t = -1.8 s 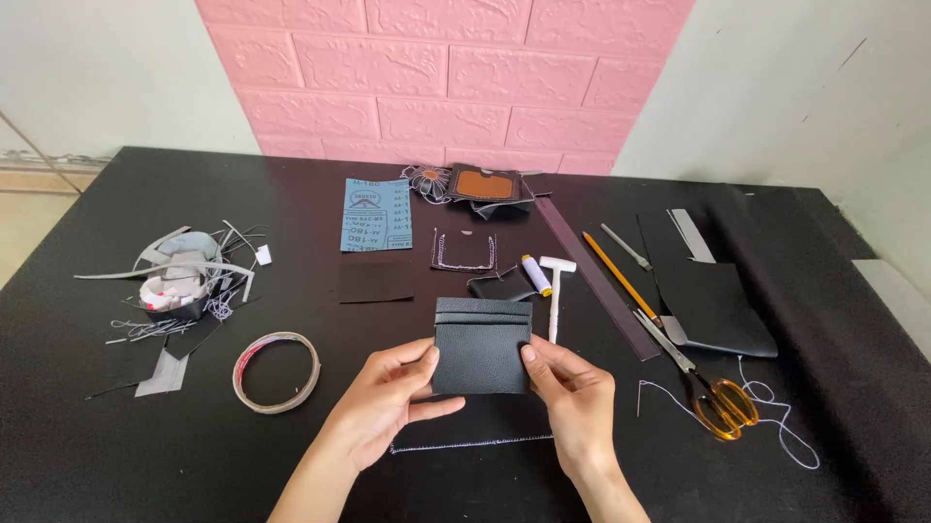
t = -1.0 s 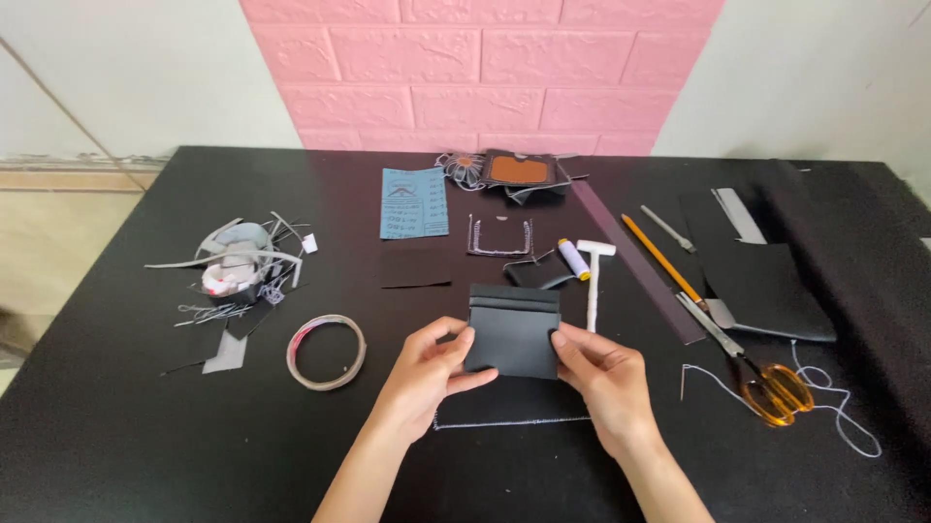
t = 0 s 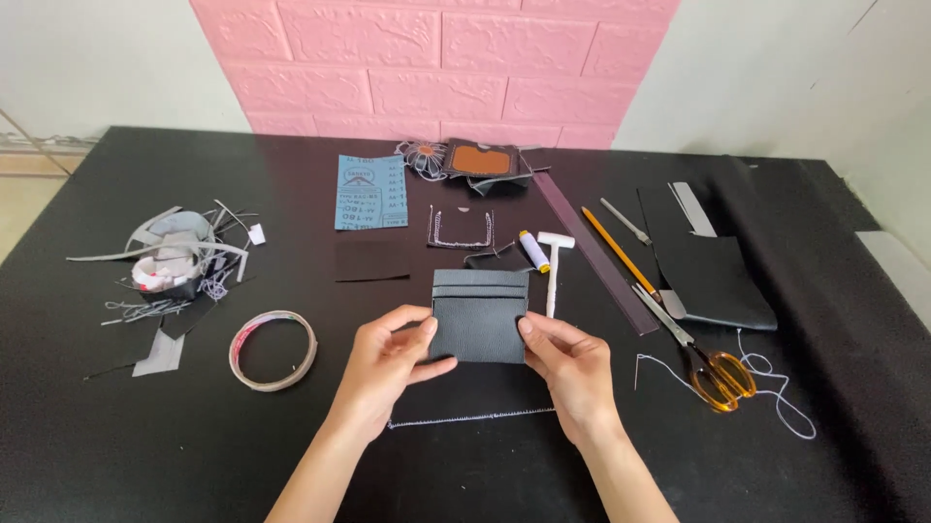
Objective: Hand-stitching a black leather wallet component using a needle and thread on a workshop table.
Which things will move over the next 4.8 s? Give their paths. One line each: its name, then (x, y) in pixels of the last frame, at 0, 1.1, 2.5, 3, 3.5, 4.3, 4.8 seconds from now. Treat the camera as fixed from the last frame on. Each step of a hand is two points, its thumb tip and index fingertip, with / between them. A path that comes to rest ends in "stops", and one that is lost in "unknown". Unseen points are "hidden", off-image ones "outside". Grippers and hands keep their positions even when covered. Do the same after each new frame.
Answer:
black leather wallet panels: (479, 315) (485, 315) (475, 328) (476, 335) (480, 323) (494, 301) (488, 298)
left hand: (437, 323)/(446, 320) (438, 325)/(441, 312) (420, 330)/(431, 324) (430, 339)/(436, 340) (437, 326)/(439, 339) (482, 357)/(491, 334) (461, 336)/(462, 357)
right hand: (526, 326)/(521, 312) (531, 328)/(526, 316) (521, 343)/(520, 335) (523, 345)/(521, 336) (525, 332)/(519, 324) (542, 327)/(537, 316) (534, 329)/(527, 320)

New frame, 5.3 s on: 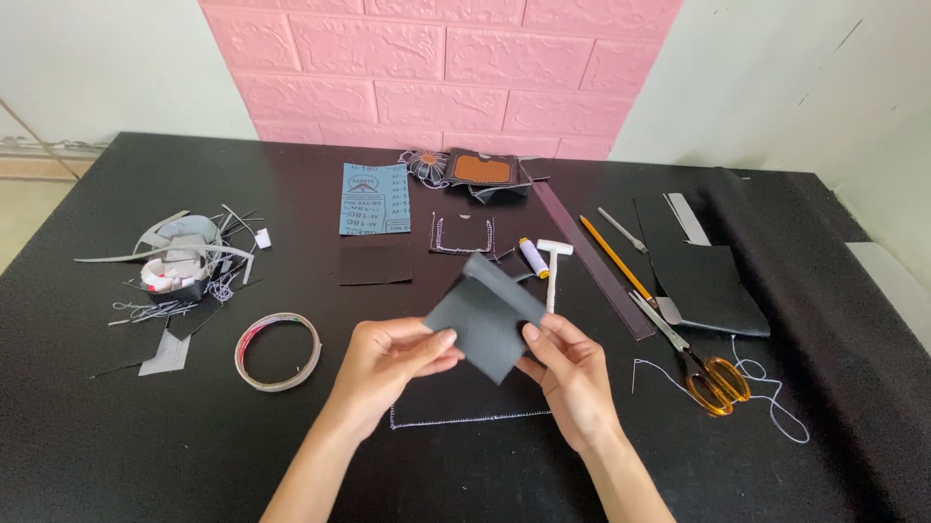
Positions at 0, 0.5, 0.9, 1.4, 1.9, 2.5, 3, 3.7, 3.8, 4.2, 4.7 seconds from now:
black leather wallet panels: (486, 317) (491, 348) (488, 341) (486, 341) (491, 344) (492, 346) (494, 366) (497, 370) (497, 370) (486, 357) (488, 349)
left hand: (452, 341)/(451, 356) (455, 339)/(465, 327) (449, 330)/(448, 313) (446, 331)/(447, 313) (454, 338)/(452, 318) (458, 337)/(455, 320) (466, 351)/(466, 337) (474, 356)/(475, 338) (475, 357)/(476, 340) (462, 344)/(460, 328) (456, 331)/(455, 318)
right hand: (529, 332)/(533, 330) (515, 341)/(508, 329) (517, 334)/(510, 342) (520, 335)/(507, 327) (524, 331)/(520, 337) (533, 329)/(522, 341) (513, 346)/(509, 324) (519, 336)/(520, 336) (518, 337)/(518, 336) (532, 330)/(524, 303) (505, 345)/(499, 348)

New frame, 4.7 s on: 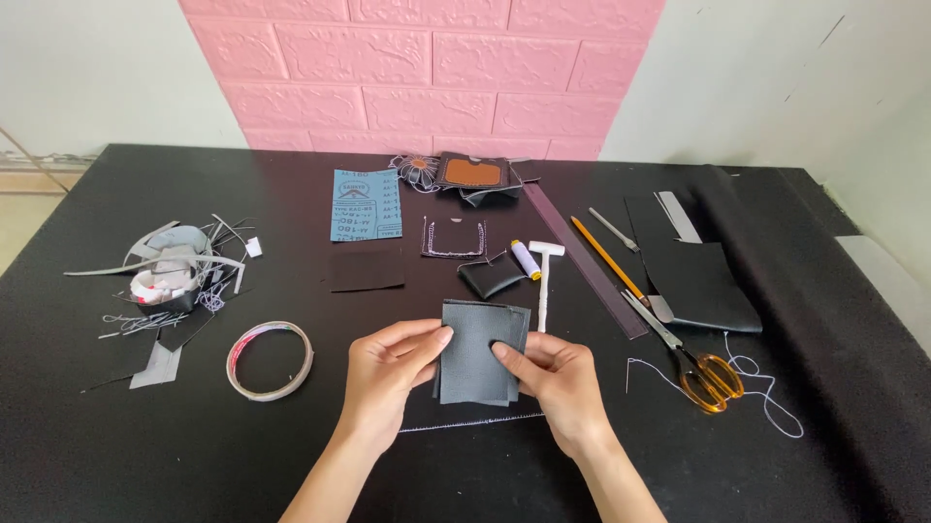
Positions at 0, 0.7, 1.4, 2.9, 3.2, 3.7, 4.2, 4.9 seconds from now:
black leather wallet panels: (480, 353) (468, 368) (472, 336) (478, 335) (478, 345) stops
left hand: (447, 336)/(447, 323) (450, 363)/(462, 348) (442, 339)/(397, 364) (432, 346)/(439, 333) (433, 349)/(435, 337) (432, 344)/(432, 335) (436, 349)/(438, 351) (441, 353)/(443, 350)
right hand: (497, 349)/(491, 352) (499, 361)/(498, 350) (513, 348)/(516, 333) (509, 361)/(510, 358) (507, 362)/(513, 358) (517, 346)/(515, 342) (515, 349)/(514, 349) (521, 347)/(521, 351)

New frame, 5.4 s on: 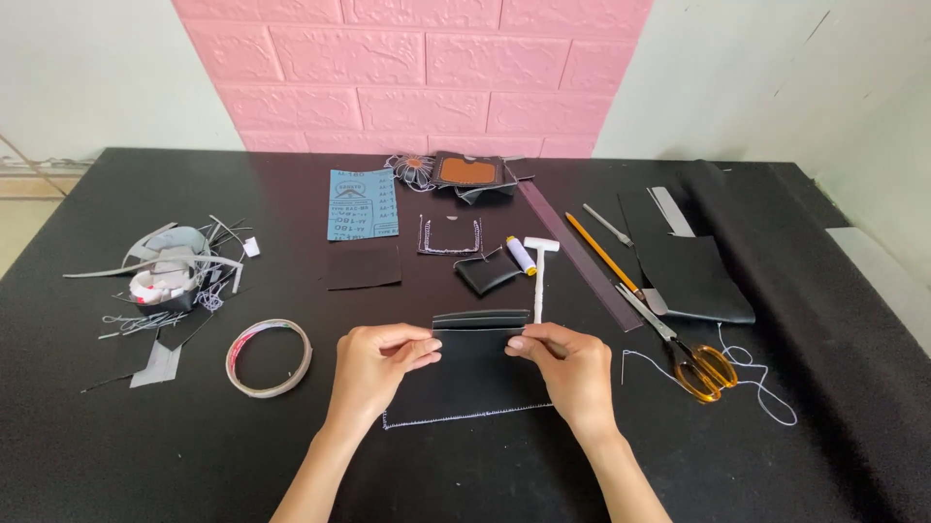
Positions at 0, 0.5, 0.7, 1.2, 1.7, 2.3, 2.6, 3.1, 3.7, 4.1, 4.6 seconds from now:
black leather wallet panels: (479, 334) (474, 336) (474, 333) (477, 335) (476, 334) (475, 342) (476, 340) (457, 401) (465, 354) (468, 355) (475, 358)
left hand: (436, 341)/(439, 336) (433, 339)/(435, 337) (433, 340)/(433, 337) (441, 345)/(443, 350) (440, 342)/(442, 346) (440, 343)/(435, 353) (442, 345)/(433, 353) (466, 392)/(463, 395) (467, 345)/(470, 348) (473, 345)/(478, 343) (459, 335)/(469, 343)
right hand: (519, 341)/(519, 335) (516, 338)/(514, 340) (515, 336)/(512, 334) (521, 330)/(511, 331) (520, 330)/(509, 332) (513, 333)/(514, 348) (513, 330)/(512, 345) (483, 367)/(476, 371) (519, 329)/(510, 321) (522, 326)/(508, 318) (514, 329)/(513, 324)

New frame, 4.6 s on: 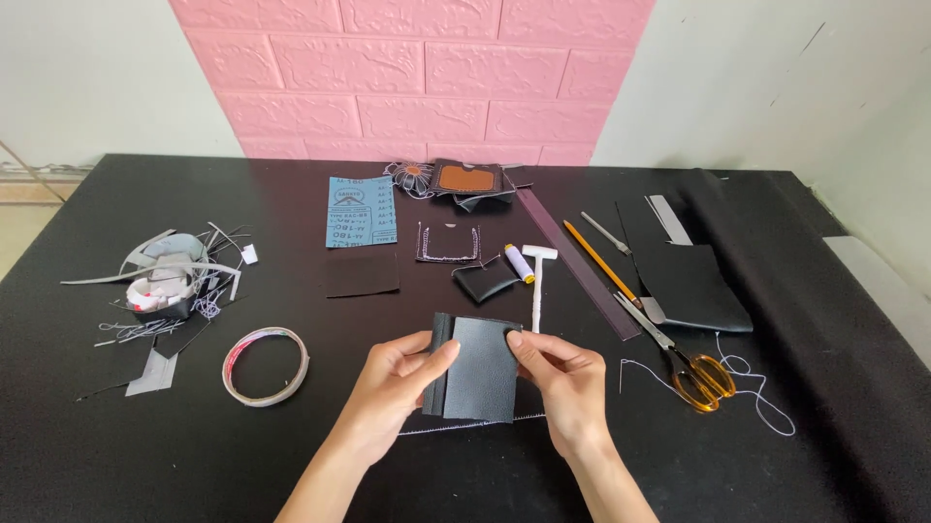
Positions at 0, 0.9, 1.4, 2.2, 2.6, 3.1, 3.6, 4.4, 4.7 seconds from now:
black leather wallet panels: (473, 369) (460, 391) (457, 399) (446, 400) (441, 394) (446, 398) (437, 390) stops
needle with white thread: (623, 369) (623, 369) (623, 369) (611, 371) (621, 373) (609, 367) (603, 367) (588, 363) (532, 383)
left hand: (457, 346)/(467, 353) (464, 360)/(425, 395) (476, 362)/(478, 364) (470, 363)/(472, 367) (462, 358)/(461, 364) (467, 362)/(464, 379) (456, 354)/(456, 366) (459, 357)/(457, 373) (456, 352)/(453, 374)
right hand: (512, 339)/(511, 334) (499, 346)/(493, 343) (497, 347)/(489, 342) (674, 405)/(617, 366) (645, 356)/(652, 336) (683, 370)/(623, 363) (619, 366)/(615, 348) (587, 360)/(580, 321) (531, 360)/(516, 343)

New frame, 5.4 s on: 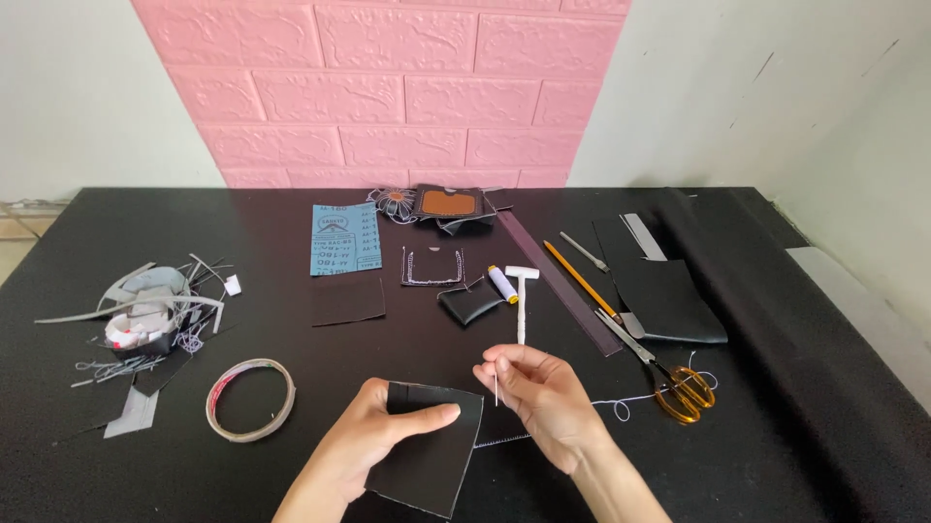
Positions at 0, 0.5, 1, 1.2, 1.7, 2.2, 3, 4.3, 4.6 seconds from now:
black leather wallet panels: (426, 446) (430, 447) (362, 416) (314, 391) (171, 380) (355, 418) (424, 433) (438, 428) (441, 432)
needle with white thread: (496, 384) (587, 405) (504, 387) (493, 364) (436, 344) (521, 389) (507, 380) (584, 377) (584, 377)
left hand: (459, 410)/(445, 407) (463, 413)/(466, 413) (384, 383)/(379, 371) (317, 353)/(305, 342) (180, 330)/(162, 325) (381, 380)/(380, 361) (446, 391)/(450, 381) (468, 382)/(476, 380) (460, 380)/(472, 373)
right hand: (496, 366)/(486, 359) (473, 379)/(470, 376) (601, 413)/(599, 428) (655, 414)/(654, 427) (720, 397)/(716, 409) (755, 353)/(743, 312) (513, 358)/(507, 366) (473, 376)/(471, 376) (473, 379)/(469, 377)

